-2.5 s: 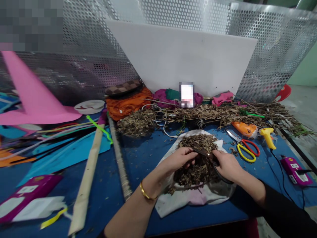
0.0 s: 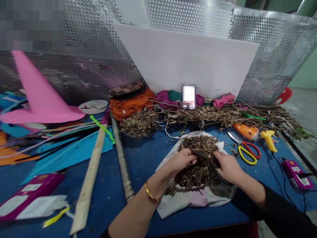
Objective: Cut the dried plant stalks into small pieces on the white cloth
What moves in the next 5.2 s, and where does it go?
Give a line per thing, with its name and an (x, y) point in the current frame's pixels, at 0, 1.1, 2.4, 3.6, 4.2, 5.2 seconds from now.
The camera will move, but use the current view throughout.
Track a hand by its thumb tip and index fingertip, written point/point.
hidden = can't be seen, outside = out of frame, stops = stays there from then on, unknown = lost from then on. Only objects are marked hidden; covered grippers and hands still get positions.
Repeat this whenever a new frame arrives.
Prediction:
left hand: (201, 158)/(198, 162) (201, 158)/(198, 162) (198, 151)/(194, 155) (201, 155)/(200, 159) stops

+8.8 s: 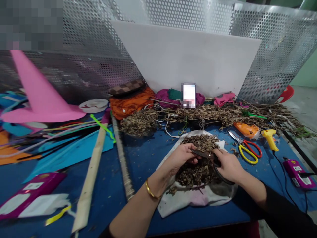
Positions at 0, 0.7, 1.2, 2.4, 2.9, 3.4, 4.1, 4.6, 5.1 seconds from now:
large black-handled scissors: (211, 158) (210, 158) (209, 159) (209, 158) (210, 158) (211, 157) (222, 163) (231, 157) (235, 157)
pile of chopped dried stalks: (198, 165) (198, 165) (198, 165) (198, 165) (198, 165) (198, 165) (199, 167) (203, 165) (202, 159)
left hand: (201, 154)/(198, 152) (201, 157)/(200, 159) stops
right hand: (215, 163)/(213, 155) (215, 165)/(213, 158) (215, 166)/(213, 156) (215, 166)/(213, 158) (215, 165)/(213, 159) (215, 165)/(213, 152) (224, 167)/(222, 149) (225, 162)/(225, 146) (230, 161)/(226, 148)

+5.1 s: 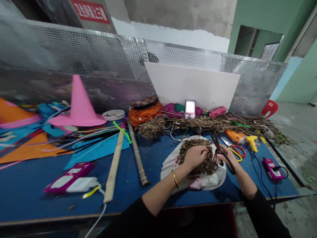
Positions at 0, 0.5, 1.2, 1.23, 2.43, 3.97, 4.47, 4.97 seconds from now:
large black-handled scissors: (220, 151) (219, 169) stops
left hand: (205, 151)/(208, 151) (202, 142)/(204, 142) (204, 137)/(204, 139) (204, 137)/(204, 138) (200, 133)/(201, 133) unknown
right hand: (217, 154)/(215, 147) (224, 177)/(222, 161) (226, 160)/(223, 154) (226, 157)/(223, 151) (215, 141)/(215, 142) (199, 148)/(197, 142) (208, 139)/(205, 140) (220, 150)/(217, 146)

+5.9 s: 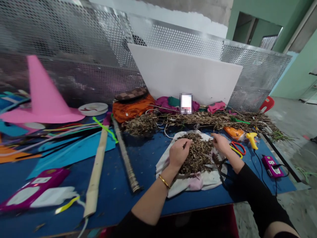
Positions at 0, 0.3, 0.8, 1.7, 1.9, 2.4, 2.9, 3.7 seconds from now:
red and yellow handled scissors: (234, 147) (234, 147) (234, 147) (234, 150) (243, 158) (246, 166) stops
left hand: (190, 141)/(191, 143) (185, 139)/(186, 140) (200, 149)/(201, 147) (200, 151)/(201, 149) (201, 152)/(201, 149) (201, 151)/(201, 149) (201, 149)/(204, 148) (196, 147)/(195, 151)
right hand: (215, 142)/(212, 138) (206, 142)/(203, 139) (233, 174)/(228, 164) (242, 158)/(242, 156) (250, 169)/(251, 169) (235, 151)/(236, 144) (212, 148)/(210, 147) (204, 148)/(200, 146)

